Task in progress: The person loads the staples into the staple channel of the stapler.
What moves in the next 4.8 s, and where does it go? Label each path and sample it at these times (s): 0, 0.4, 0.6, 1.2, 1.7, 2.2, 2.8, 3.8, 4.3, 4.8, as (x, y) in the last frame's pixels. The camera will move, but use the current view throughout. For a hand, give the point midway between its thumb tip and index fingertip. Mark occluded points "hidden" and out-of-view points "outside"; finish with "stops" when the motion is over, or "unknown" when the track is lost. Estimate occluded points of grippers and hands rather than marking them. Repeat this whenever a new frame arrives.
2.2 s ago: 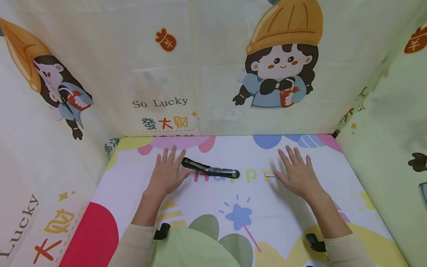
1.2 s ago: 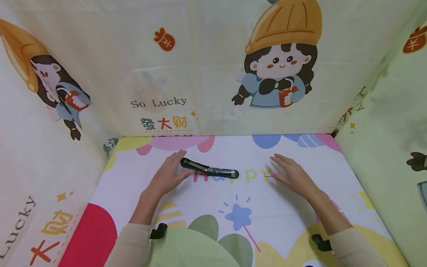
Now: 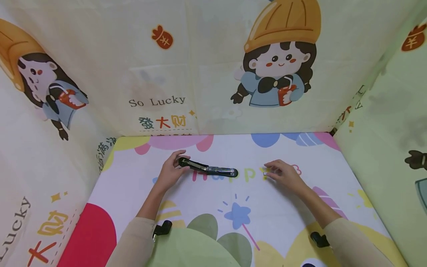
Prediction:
silver strip of staples: (267, 174) (267, 174) (267, 174) (267, 173) (266, 173) (259, 172) (246, 166) (227, 166) (221, 167) (219, 168)
right hand: (267, 172) (266, 174) (266, 174) (267, 175) (266, 175) (260, 173) (246, 168) (226, 168) (219, 169) (218, 171)

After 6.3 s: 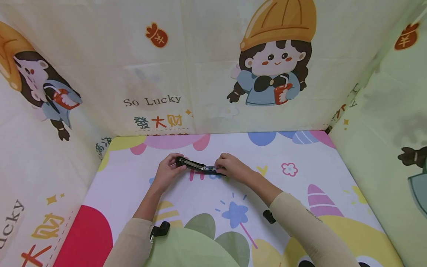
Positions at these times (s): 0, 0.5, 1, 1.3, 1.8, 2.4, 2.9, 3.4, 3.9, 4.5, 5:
silver strip of staples: (218, 168) (217, 168) (218, 169) (219, 169) (223, 169) stops
left hand: (183, 162) (184, 162) (184, 162) (184, 162) (184, 162) (184, 162) (184, 163) (184, 163) (186, 161) (192, 159) (201, 157)
right hand: (215, 172) (215, 172) (214, 173) (215, 173) (219, 173) (222, 173) (226, 171) (231, 174) stops

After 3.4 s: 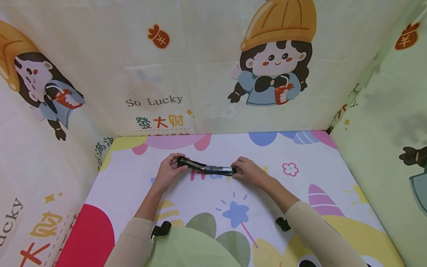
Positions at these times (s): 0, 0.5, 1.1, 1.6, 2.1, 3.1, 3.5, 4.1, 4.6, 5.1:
black stapler: (206, 169) (207, 169) (208, 169) (212, 168) (216, 167) (223, 167) stops
left hand: (185, 162) (187, 161) (193, 158) (202, 157) (213, 160) (228, 166) stops

